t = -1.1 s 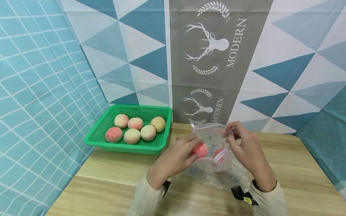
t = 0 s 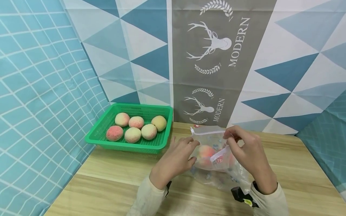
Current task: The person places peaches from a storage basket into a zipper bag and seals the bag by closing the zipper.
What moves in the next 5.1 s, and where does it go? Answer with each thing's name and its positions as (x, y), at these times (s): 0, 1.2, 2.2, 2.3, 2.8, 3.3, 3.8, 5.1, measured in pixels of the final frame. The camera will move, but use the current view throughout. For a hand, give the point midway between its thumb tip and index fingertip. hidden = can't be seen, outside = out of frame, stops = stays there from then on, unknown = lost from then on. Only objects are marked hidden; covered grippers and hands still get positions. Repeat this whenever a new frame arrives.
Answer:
clear plastic zipper bag: (217, 159) (219, 154) (217, 154) (216, 154) (216, 155) (216, 155) (215, 152) (214, 152)
left hand: (195, 153) (207, 148) (198, 140) (196, 138) (189, 134) (167, 122) (150, 116) (141, 127)
right hand: (227, 138) (239, 124) (236, 124) (236, 124) (234, 125) (235, 125) (234, 125) (231, 125)

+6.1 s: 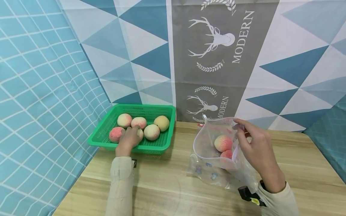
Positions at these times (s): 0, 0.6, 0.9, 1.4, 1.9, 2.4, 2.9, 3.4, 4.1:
cream peach with pink blush: (137, 135) (136, 136) (136, 136) (139, 126) (143, 120) (146, 117) (150, 115) (153, 112) (155, 111)
left hand: (136, 130) (136, 132) (136, 132) (138, 123) (140, 116) (143, 115) (147, 114) (151, 112) (153, 111)

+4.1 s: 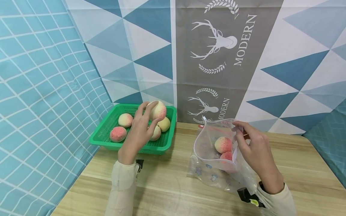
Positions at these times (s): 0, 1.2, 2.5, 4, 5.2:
cream peach with pink blush: (157, 111) (170, 113) (191, 125) (206, 155) (217, 160)
left hand: (155, 111) (169, 116) (193, 131) (208, 159) (199, 166)
right hand: (234, 128) (233, 128) (231, 129) (232, 130) (228, 132)

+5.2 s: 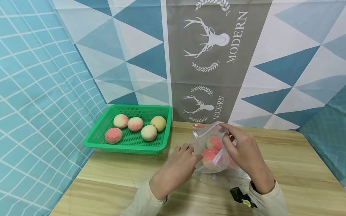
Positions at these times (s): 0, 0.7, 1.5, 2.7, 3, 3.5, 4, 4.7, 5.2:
left hand: (194, 166) (200, 161) (184, 145) (160, 129) (157, 127) (154, 126) (153, 126) (152, 124) (151, 127)

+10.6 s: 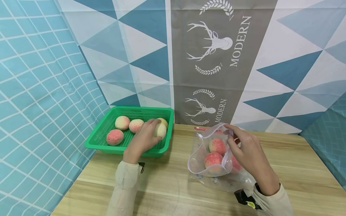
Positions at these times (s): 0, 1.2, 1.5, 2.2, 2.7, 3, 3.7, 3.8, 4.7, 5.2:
pale cream peach: (159, 130) (164, 128) (166, 128) (170, 129) (172, 129) (176, 131) (187, 138) (190, 140) (206, 156) (209, 165)
left hand: (158, 129) (163, 129) (165, 129) (169, 130) (171, 131) (175, 133) (188, 141) (191, 143) (207, 160) (208, 168)

